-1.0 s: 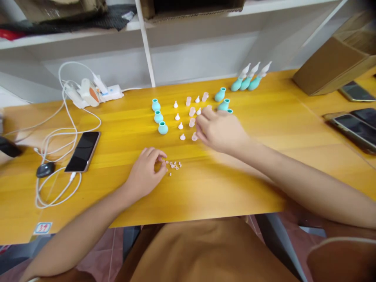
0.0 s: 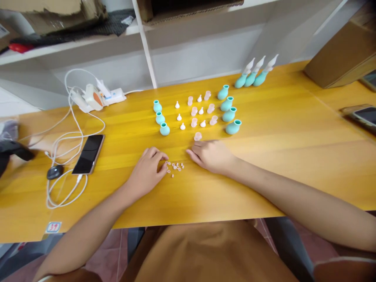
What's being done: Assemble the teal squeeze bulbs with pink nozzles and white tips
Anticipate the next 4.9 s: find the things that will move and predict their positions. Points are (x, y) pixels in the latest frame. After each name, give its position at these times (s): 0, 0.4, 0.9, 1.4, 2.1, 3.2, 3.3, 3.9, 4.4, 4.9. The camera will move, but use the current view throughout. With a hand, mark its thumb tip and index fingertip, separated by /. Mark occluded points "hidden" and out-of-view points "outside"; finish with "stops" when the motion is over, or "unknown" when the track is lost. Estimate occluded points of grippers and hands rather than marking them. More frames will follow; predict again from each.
white pointed tip: hidden hidden (187, 173) (185, 175) (189, 169) (190, 167) (193, 161) (192, 158) stops
left hand: (164, 163)/(167, 160) (166, 164)/(166, 164) (180, 176)/(177, 174) (183, 181)/(183, 179) (177, 176)/(185, 174) (174, 173)/(182, 172) (171, 168)/(177, 167) (169, 163)/(174, 164) (167, 164)/(170, 158) (169, 164)/(170, 165)
right hand: (187, 151)/(196, 155) (186, 151)/(193, 157) (185, 159)/(190, 175) (183, 161)/(188, 179) (187, 155)/(195, 172) (189, 152)/(197, 169) (191, 148)/(200, 163) (192, 151)/(200, 154) (206, 139)/(196, 132) (197, 143)/(200, 139)

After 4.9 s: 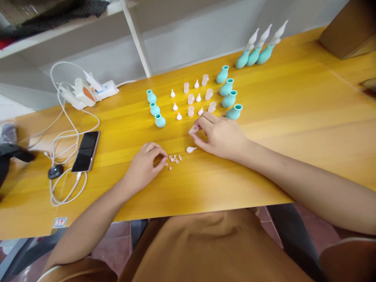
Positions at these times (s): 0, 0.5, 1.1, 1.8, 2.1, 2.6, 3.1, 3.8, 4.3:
white pointed tip: (190, 150) (190, 150) (190, 150) (190, 150) (190, 150) (190, 150) (185, 156) (181, 162) (183, 165)
translucent pink nozzle: (194, 129) (182, 164) (180, 166) (179, 167) (177, 165) (163, 162) (164, 162) (170, 164) (172, 165)
left hand: (165, 157)/(167, 158) (172, 168)/(172, 168) (174, 170)/(175, 169) (176, 172)/(175, 170) (180, 177)/(176, 165) (165, 165)/(168, 159) (166, 164)/(170, 159) (172, 167)/(175, 162) (174, 169)/(177, 163)
right hand: (194, 133)/(197, 129) (184, 167)/(184, 164) (180, 172)/(182, 167) (180, 172)/(182, 167) (178, 171)/(180, 165) (197, 145)/(194, 140) (188, 161)/(187, 157) (182, 168)/(185, 167) (181, 170)/(188, 163)

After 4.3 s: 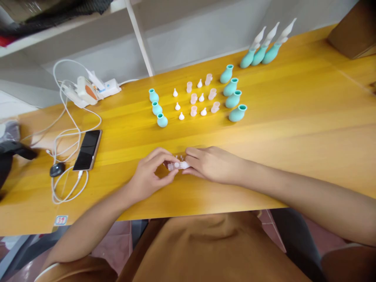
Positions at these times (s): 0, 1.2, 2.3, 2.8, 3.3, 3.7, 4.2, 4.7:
white pointed tip: (184, 165) (184, 170) hidden (219, 102) (208, 126) (192, 154) (188, 155) (189, 164)
translucent pink nozzle: (174, 166) (174, 170) hidden (212, 96) (207, 114) (181, 154) (178, 155) (180, 164)
teal squeeze bulb: (237, 114) (237, 114) (237, 114) (238, 94) (186, 171) (163, 159) (163, 159) (163, 166)
left hand: (176, 169)/(179, 164) (182, 176)/(179, 169) (167, 161)/(169, 145) (168, 164)/(174, 153) (183, 188)/(180, 161) (161, 162)/(163, 153) (174, 166)/(170, 151) (177, 168)/(177, 160)

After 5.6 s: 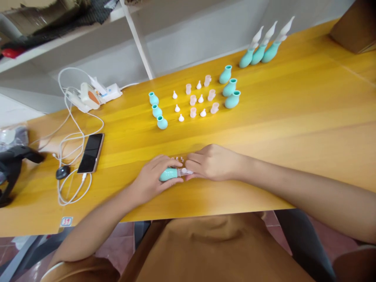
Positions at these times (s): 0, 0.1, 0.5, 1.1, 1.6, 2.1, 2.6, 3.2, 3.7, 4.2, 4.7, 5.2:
white pointed tip: (189, 172) (188, 170) (184, 167) (188, 174) (187, 173) (187, 173) (193, 147) (269, 35) (255, 39) (245, 43) (243, 44) (241, 38)
translucent pink nozzle: (182, 172) (181, 172) (178, 165) (181, 174) (181, 172) (181, 173) (188, 152) (263, 45) (252, 48) (242, 51) (240, 52) (238, 47)
teal squeeze bulb: (169, 175) (167, 173) (165, 167) (169, 176) (170, 174) (170, 174) (178, 161) (253, 62) (246, 60) (237, 61) (236, 61) (233, 60)
left hand: (183, 180)/(181, 167) (183, 180)/(180, 166) (180, 170)/(173, 161) (183, 182)/(181, 170) (184, 179)/(179, 167) (184, 181)/(180, 166) (168, 169)/(168, 149) (171, 166)/(175, 156) (172, 166)/(176, 156) (172, 167)/(178, 161) (173, 167)/(179, 163) (173, 165)/(178, 165)
right hand: (186, 178)/(189, 166) (185, 177)/(187, 165) (180, 174)/(186, 165) (184, 181)/(190, 170) (183, 177)/(190, 169) (183, 180)/(189, 169) (193, 139)/(202, 153) (268, 7)/(291, 30) (242, 19)/(267, 22) (230, 34)/(260, 31) (232, 30)/(257, 32) (259, 28)/(246, 6)

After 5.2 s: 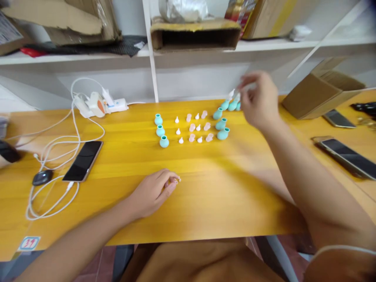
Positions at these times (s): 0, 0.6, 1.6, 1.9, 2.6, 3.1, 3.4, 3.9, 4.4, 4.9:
white pointed tip: (200, 139) (199, 140) (197, 162) (193, 165) (181, 175) (178, 184) (179, 186) (181, 184) stops
left hand: (174, 183)/(178, 183) (161, 176)/(167, 172) (166, 179)/(169, 178) (166, 179)/(168, 181) (173, 182)/(171, 181) (175, 188)/(173, 188) (176, 189)/(176, 189) (175, 188)/(176, 187) stops
right hand: (245, 92)/(238, 78) (204, 149)/(198, 139) (203, 157)/(195, 158) (190, 160)/(199, 161) (178, 163)/(187, 176) (178, 172)/(182, 186) (178, 175)/(180, 189) stops

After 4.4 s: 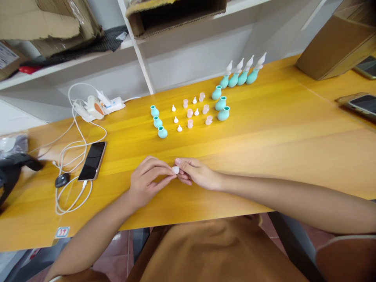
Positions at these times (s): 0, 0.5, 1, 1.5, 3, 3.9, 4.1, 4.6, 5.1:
white pointed tip: (175, 170) (176, 169) (178, 166) (181, 154) (182, 154) (182, 154) (182, 154) (182, 154) hidden
translucent pink nozzle: (209, 120) (209, 120) (209, 120) (209, 120) (204, 126) (179, 173) (178, 173) (178, 173) (178, 166)
left hand: (174, 175)/(175, 174) (174, 175)/(174, 172) (174, 174)/(169, 167) (170, 168)/(173, 164) (177, 168)/(178, 169) (176, 175)/(173, 173) (177, 175)/(173, 173) (175, 175)/(175, 173) (173, 175)/(175, 166)
right hand: (175, 160)/(181, 174) (175, 160)/(180, 175) (177, 155)/(184, 170) (182, 150)/(186, 153) (207, 130)/(204, 125) (181, 181)/(182, 174) (181, 180)/(183, 173) (183, 180)/(183, 173) (180, 171)/(184, 165)

